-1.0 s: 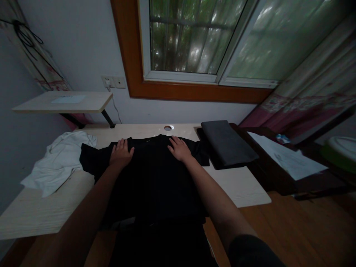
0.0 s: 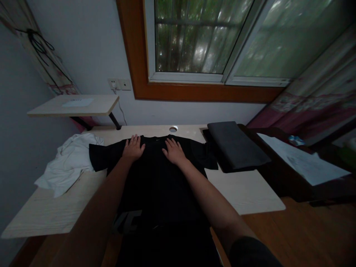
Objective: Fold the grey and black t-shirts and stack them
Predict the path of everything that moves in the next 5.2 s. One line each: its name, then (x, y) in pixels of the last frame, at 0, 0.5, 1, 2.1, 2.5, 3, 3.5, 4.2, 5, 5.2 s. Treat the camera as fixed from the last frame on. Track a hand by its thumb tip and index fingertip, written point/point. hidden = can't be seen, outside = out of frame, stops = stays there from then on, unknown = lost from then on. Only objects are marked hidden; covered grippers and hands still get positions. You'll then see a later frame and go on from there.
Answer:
black Nike t-shirt: (156, 185) (157, 186) (155, 189) (149, 184) (149, 184) (146, 184) stops
left hand: (144, 145)/(140, 137) (139, 146)/(139, 142) (136, 153)/(135, 144) (152, 150)/(153, 141) (149, 151)/(149, 142) (147, 150)/(147, 142) (143, 149)/(142, 141) (138, 148)/(139, 140) stops
right hand: (163, 149)/(165, 141) (175, 148)/(176, 141) (174, 152)/(175, 144) (160, 149)/(159, 142) (174, 149)/(173, 142) (196, 149)/(194, 145) (202, 150)/(201, 144) (198, 151)/(202, 142) (202, 150)/(203, 145) (199, 149)/(204, 141)

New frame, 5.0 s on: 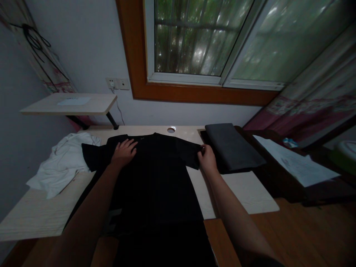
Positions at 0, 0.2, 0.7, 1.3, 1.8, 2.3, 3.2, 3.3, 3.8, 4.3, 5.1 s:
left hand: (135, 149)/(138, 142) (134, 149)/(138, 142) (135, 151)/(139, 145) (136, 151)/(139, 145) (136, 151)/(139, 145) (135, 151)/(139, 146) (135, 151)/(140, 145) (136, 151)/(139, 145) (135, 151)/(139, 146) (135, 151)/(139, 146) (142, 153)/(143, 144)
right hand: (200, 151)/(200, 146) (197, 151)/(202, 142) (197, 151)/(209, 142) (196, 151)/(203, 147) (198, 153)/(202, 148) (196, 153)/(196, 148) (197, 152)/(203, 143) (198, 151)/(203, 144) (200, 152)/(203, 148) (199, 153)/(197, 148) (193, 149)/(188, 138)

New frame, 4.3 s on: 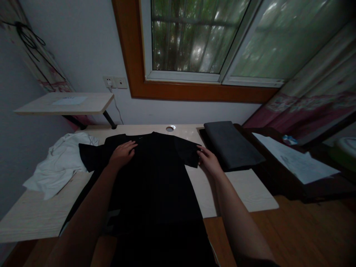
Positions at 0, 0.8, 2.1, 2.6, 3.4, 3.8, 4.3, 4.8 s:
black Nike t-shirt: (139, 184) (139, 184) (139, 184) (139, 184) (140, 184) (142, 186) (155, 184) (161, 185)
left hand: (133, 150)/(138, 145) (140, 153)/(142, 144) (139, 151)/(142, 143) (138, 153)/(141, 145) (135, 152)/(137, 143) (129, 151)/(130, 144) (145, 150)/(145, 139) (152, 153)/(150, 143)
right hand: (198, 151)/(196, 146) (191, 147)/(186, 137) (183, 165)/(177, 158) (185, 164)/(176, 160) (163, 148)/(166, 140) (170, 148)/(171, 141) (183, 148)/(183, 141) (189, 148)/(190, 141)

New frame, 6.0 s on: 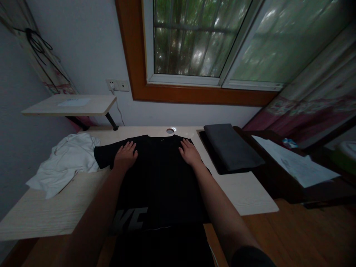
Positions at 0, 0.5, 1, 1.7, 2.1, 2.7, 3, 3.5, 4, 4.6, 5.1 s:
left hand: (136, 151)/(136, 144) (135, 151)/(134, 143) (127, 150)/(123, 143) (118, 152)/(119, 144) (107, 150)/(111, 142) (110, 144)/(107, 144) (120, 135)/(119, 133) (133, 149)/(135, 145) (119, 174)/(127, 162) (119, 172)/(126, 164) (119, 172)/(124, 164)
right hand: (179, 148)/(181, 142) (181, 148)/(182, 142) (181, 149)/(182, 142) (182, 148)/(182, 142) (184, 148)/(184, 141) (185, 147)/(185, 141) (185, 147)/(185, 141) (185, 147)/(185, 141) (186, 147)/(185, 142) (187, 148)/(184, 144) (151, 170)/(148, 166)

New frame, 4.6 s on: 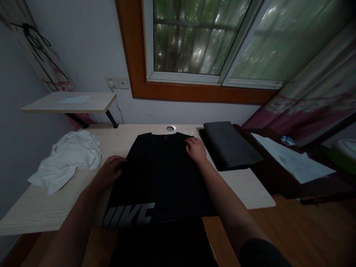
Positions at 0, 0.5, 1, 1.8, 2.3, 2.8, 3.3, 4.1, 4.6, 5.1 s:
left hand: (120, 169)/(127, 162) (119, 169)/(125, 161) (117, 170)/(124, 166) (116, 171)/(126, 165) (119, 174)/(127, 173) (131, 171)/(137, 168) (147, 148)/(145, 144) (151, 151)/(147, 142) stops
right hand: (187, 145)/(184, 142) (151, 167)/(148, 163) (157, 156)/(156, 155) (160, 159)/(157, 160) (160, 161)/(158, 161) (160, 160)/(157, 161) (160, 158)/(156, 158) (160, 157)/(156, 158) (164, 157)/(159, 156) (187, 156)/(186, 147)

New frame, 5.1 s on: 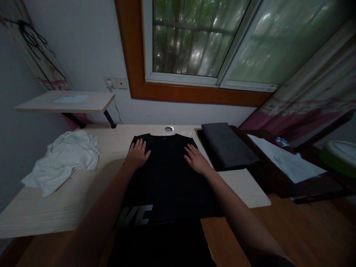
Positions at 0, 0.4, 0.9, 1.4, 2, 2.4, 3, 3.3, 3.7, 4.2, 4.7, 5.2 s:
black Nike t-shirt: (162, 182) (160, 186) (153, 188) (153, 177) (153, 177) (153, 177) (154, 179) (154, 177) (155, 166) (155, 158) stops
left hand: (149, 151)/(145, 142) (146, 154)/(143, 144) (140, 154)/(137, 144) (138, 147)/(134, 139) (134, 146)/(134, 137) (117, 161)/(121, 152) (115, 169)/(121, 160) (116, 166)/(121, 157) (121, 155)/(125, 147) (125, 144)/(126, 138) (125, 143)/(127, 137) (130, 154)/(133, 146)
right hand: (185, 156)/(184, 148) (187, 163)/(184, 154) (182, 166)/(182, 154) (178, 155)/(180, 146) (181, 152)/(181, 146) (186, 157)/(183, 150) (190, 166)/(188, 157) (191, 165)/(188, 155) (190, 155)/(187, 147) (187, 145)/(185, 138) (188, 143)/(186, 137) (186, 150)/(183, 143)

